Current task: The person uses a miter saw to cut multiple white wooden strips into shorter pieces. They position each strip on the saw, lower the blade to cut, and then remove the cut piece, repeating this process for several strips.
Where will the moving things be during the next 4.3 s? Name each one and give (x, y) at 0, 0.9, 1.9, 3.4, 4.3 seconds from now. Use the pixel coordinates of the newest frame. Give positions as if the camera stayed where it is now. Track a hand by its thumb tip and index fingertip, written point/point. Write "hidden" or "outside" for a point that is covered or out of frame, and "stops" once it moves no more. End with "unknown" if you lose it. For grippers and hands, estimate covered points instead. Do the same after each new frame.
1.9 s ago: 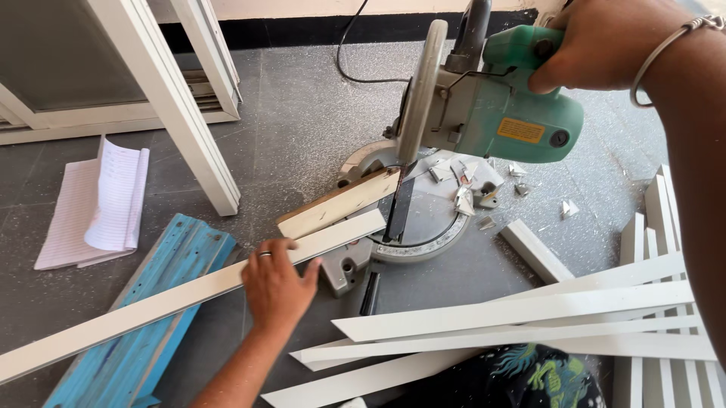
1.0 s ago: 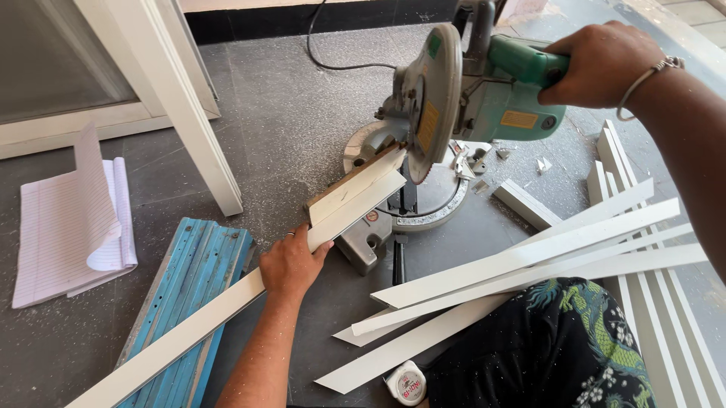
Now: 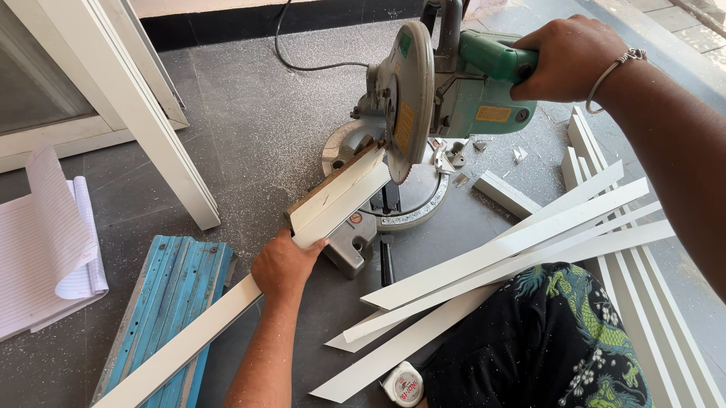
green miter saw: (445, 104) (448, 107) (447, 98) (437, 130) (440, 134)
long white strip: (238, 299) (240, 301) (229, 306) (203, 329) (211, 323)
right hand: (516, 96)/(515, 51) (520, 96)/(515, 50) (527, 91)/(519, 51) (506, 150)/(512, 108) (504, 158)/(509, 120)

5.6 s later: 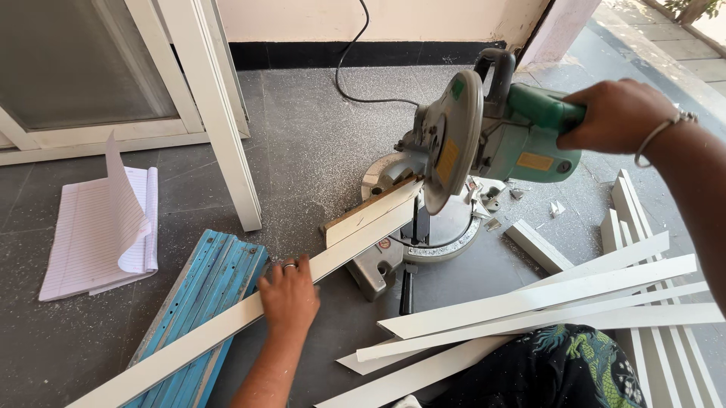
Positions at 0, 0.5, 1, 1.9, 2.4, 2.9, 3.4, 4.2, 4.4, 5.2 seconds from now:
green miter saw: (485, 145) (489, 133) (487, 128) (486, 130) (485, 128) (486, 133) (488, 141) (489, 145) (487, 145) (485, 153)
long white strip: (247, 312) (193, 327) (119, 347) (219, 309) (220, 308) (252, 292) (252, 294) (250, 297) stops
right hand: (559, 149)/(559, 120) (558, 126)/(557, 101) (556, 123)/(559, 95) (560, 126)/(565, 95) (560, 126)/(563, 94) (573, 132)/(573, 99) (569, 151)/(568, 114) (565, 158)/(566, 124) (563, 160)/(566, 127) (557, 175)/(562, 140)

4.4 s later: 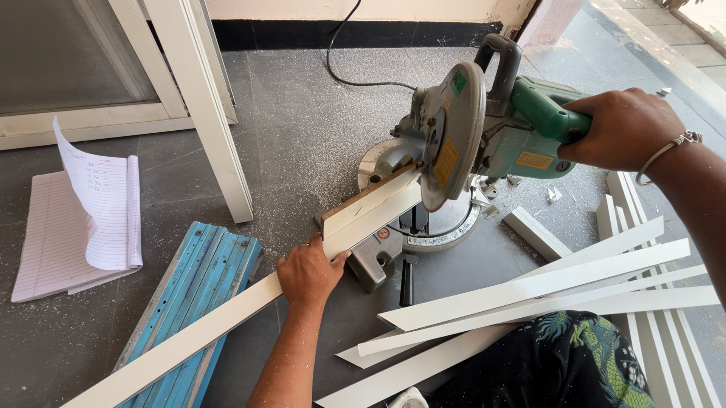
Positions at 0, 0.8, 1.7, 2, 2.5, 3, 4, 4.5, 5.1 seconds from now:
green miter saw: (488, 141) (486, 148) (482, 154) (481, 155) (481, 155) (478, 164) (489, 135) (482, 151) (485, 143)
long white strip: (244, 305) (239, 309) (220, 320) (219, 319) (219, 319) (218, 321) (247, 303) (244, 307) (241, 308)
right hand: (567, 155)/(569, 120) (561, 171)/(565, 133) (549, 188)/(556, 150) (548, 188)/(554, 152) (549, 188)/(553, 151) (540, 201)/(545, 166) (572, 139)/(567, 106) (555, 176)/(553, 140) (564, 159)/(563, 125)

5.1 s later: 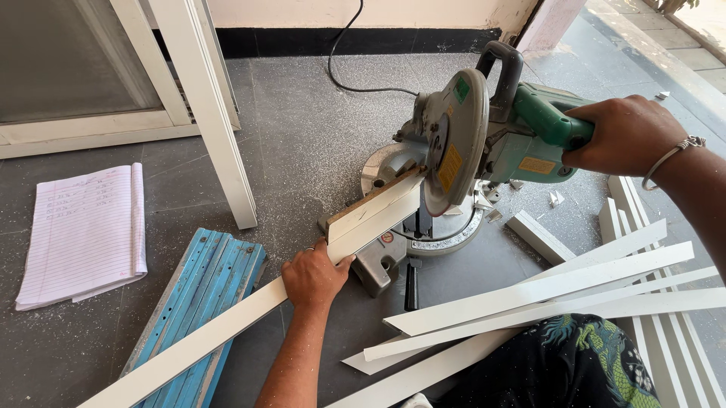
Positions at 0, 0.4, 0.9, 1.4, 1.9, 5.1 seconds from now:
green miter saw: (490, 145) (492, 144) (487, 156) (480, 169) (498, 114) (490, 124)
long white strip: (246, 312) (248, 310) (243, 314) (245, 312) (267, 300) (477, 300)
left hand: (350, 259)/(325, 250) (350, 260)/(325, 249) (350, 259)/(326, 247) (351, 260)/(327, 250) (354, 257)/(326, 244) outside
right hand: (570, 161)/(568, 126) (574, 153)/(571, 119) (556, 187)/(560, 151) (536, 207)/(541, 179) (574, 105)/(571, 73) unknown

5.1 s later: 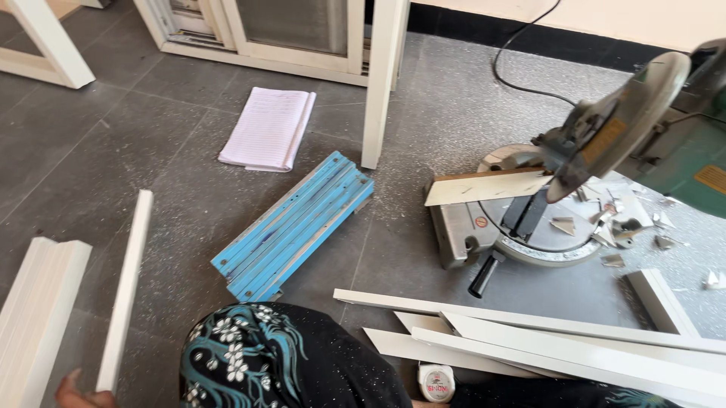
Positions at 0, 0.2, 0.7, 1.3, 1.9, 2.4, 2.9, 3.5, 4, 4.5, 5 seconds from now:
green miter saw: (652, 147) (652, 147) (659, 151) (662, 158) (665, 157) (658, 164) (656, 169) (645, 183) (643, 187) stops
long white strip: (123, 300) (126, 246) (279, 238) (338, 222) (333, 226) (333, 227) (332, 228) (322, 228) stops
left hand: (94, 353)/(65, 346) (130, 304)/(108, 309) (310, 242)/(287, 237) (426, 231)/(417, 202) (439, 226)/(423, 207) (442, 227)/(423, 209) stops

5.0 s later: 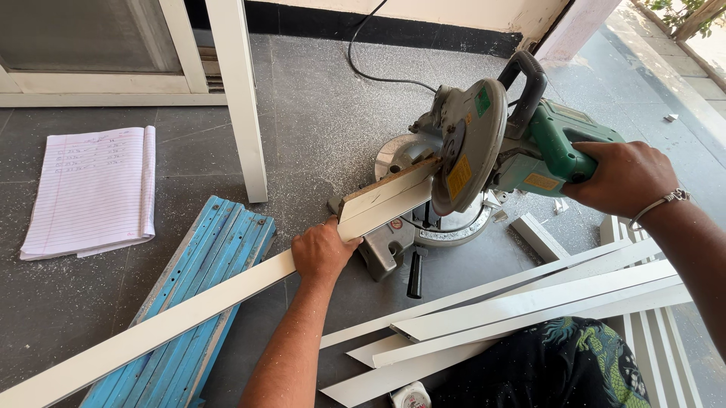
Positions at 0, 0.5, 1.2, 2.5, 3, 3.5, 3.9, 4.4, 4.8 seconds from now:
green miter saw: (503, 155) (500, 160) (498, 168) (506, 129) (506, 129) (506, 129) (509, 131) (513, 135) (512, 138)
long white strip: (225, 295) (224, 295) (231, 291) hidden (174, 282) (220, 292) (222, 282) (245, 284) (240, 286)
right hand: (565, 192)/(573, 160) (559, 202)/(567, 169) (553, 206)/(559, 178) (575, 133)/(583, 115) (576, 134)/(585, 111) (581, 136)/(589, 111) (587, 139)/(590, 108) (600, 143)/(604, 110) (599, 149)/(603, 117)

